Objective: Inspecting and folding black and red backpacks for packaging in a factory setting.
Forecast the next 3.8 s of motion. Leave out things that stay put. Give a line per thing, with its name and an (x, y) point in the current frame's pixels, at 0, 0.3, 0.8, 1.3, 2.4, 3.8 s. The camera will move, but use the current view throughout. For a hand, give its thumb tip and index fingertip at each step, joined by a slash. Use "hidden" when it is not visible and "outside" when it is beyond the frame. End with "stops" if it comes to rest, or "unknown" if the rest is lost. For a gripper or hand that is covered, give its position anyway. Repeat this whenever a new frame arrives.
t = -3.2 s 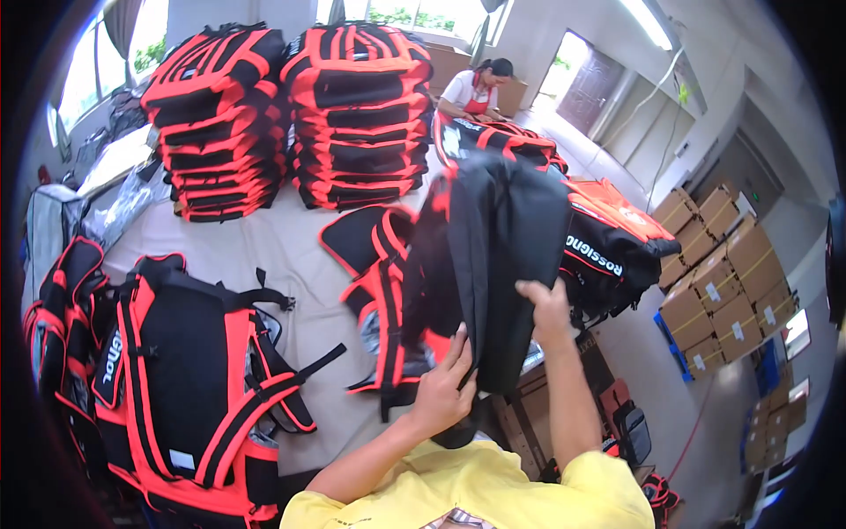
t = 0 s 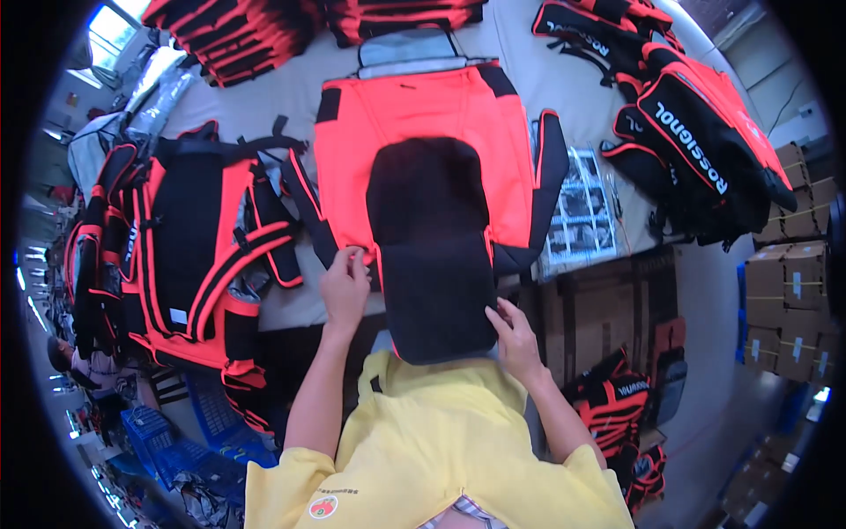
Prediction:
black and red backpack: (426, 205) (421, 175) (430, 157) (424, 170) (435, 172) (411, 153)
left hand: (365, 256)/(362, 250) (438, 288)/(438, 244) (449, 292)/(455, 257) (444, 300)/(453, 267) (445, 306)/(452, 273) (371, 155)/(360, 129)
right hand: (504, 329)/(489, 308) (485, 292)/(476, 274) (418, 180)/(421, 158) (421, 197)/(426, 192) (454, 189)/(448, 184) (401, 116)/(413, 111)

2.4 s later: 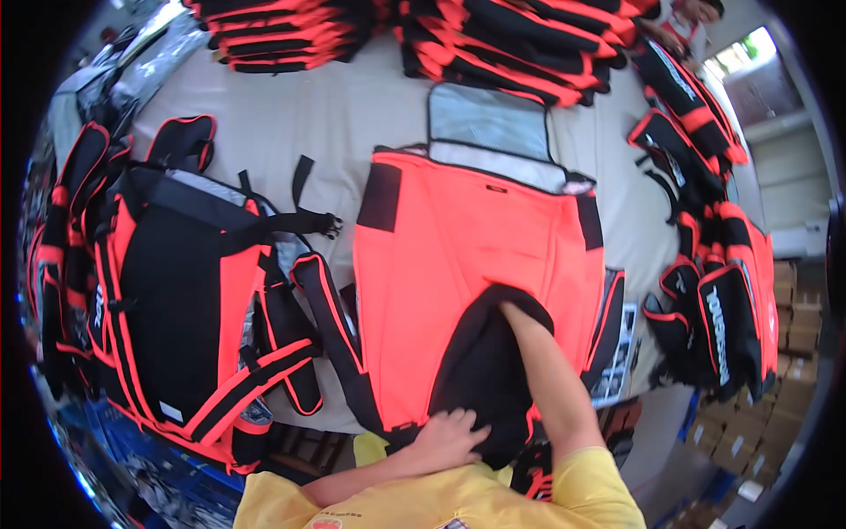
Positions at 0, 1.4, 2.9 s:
black and red backpack: (469, 291) (454, 278) (453, 301)
left hand: (474, 457)/(483, 425) (400, 257)/(392, 220) (507, 306)/(487, 296)
right hand: (478, 298)/(472, 291) (448, 218)/(463, 215) (466, 347)/(477, 340)

